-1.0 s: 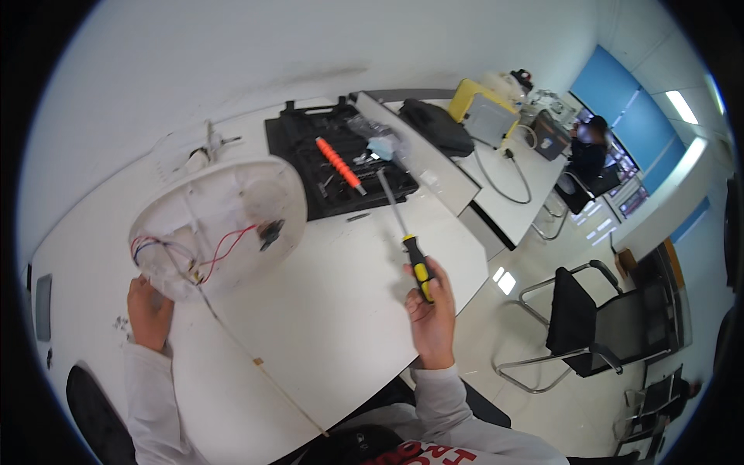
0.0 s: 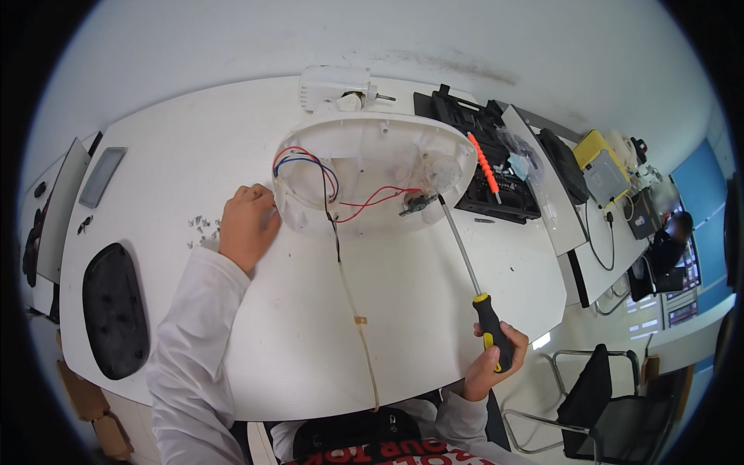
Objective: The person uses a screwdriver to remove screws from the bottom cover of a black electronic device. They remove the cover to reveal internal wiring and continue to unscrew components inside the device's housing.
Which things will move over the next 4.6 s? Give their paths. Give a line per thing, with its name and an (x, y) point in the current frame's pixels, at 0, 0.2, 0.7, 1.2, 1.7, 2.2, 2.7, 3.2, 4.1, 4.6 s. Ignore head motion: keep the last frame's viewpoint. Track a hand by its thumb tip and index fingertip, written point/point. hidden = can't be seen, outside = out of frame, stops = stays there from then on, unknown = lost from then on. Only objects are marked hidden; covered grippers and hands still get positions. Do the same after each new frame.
black and yellow screwdriver: (479, 294) (480, 294) (482, 294) (482, 292) (471, 295) (474, 294) (480, 284) (485, 282) (483, 280) (492, 277)
left hand: (273, 214)/(273, 205) (274, 214)/(273, 205) (274, 214)/(273, 206) (274, 214)/(274, 206) (277, 214)/(279, 207) (261, 187)/(263, 169) (456, 159)/(462, 115) (447, 162)/(449, 120) stops
right hand: (493, 345)/(504, 325) (494, 346)/(505, 325) (496, 345)/(506, 323) (496, 344)/(509, 322) (469, 350)/(498, 337) (457, 346)/(506, 351) (470, 338)/(510, 340) (499, 350)/(521, 329) (485, 354)/(520, 337) (500, 360)/(521, 333)

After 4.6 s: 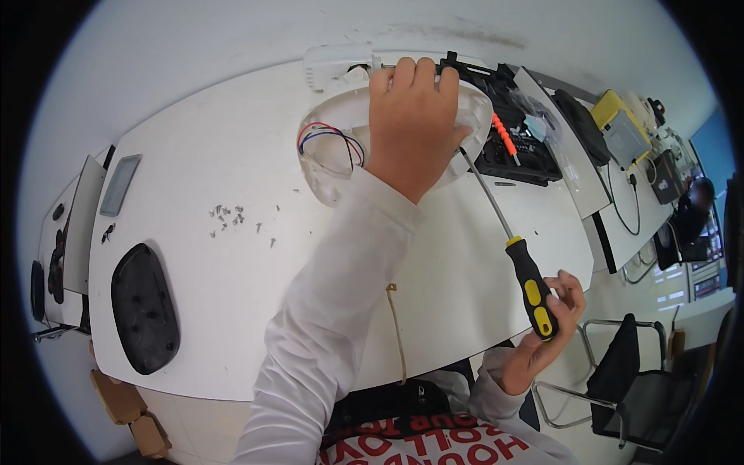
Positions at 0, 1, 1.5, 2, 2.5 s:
black and yellow screwdriver: (513, 241) (513, 240) (513, 240) (571, 249) (550, 240)
left hand: (461, 128)/(457, 83) (450, 147)/(466, 143) (456, 148)/(462, 151) (458, 146)/(457, 156) (507, 181)/(504, 185)
right hand: (524, 328)/(545, 298) (518, 305)/(552, 304) (517, 307)/(545, 309) (587, 305)/(598, 297) (574, 285)/(580, 274)

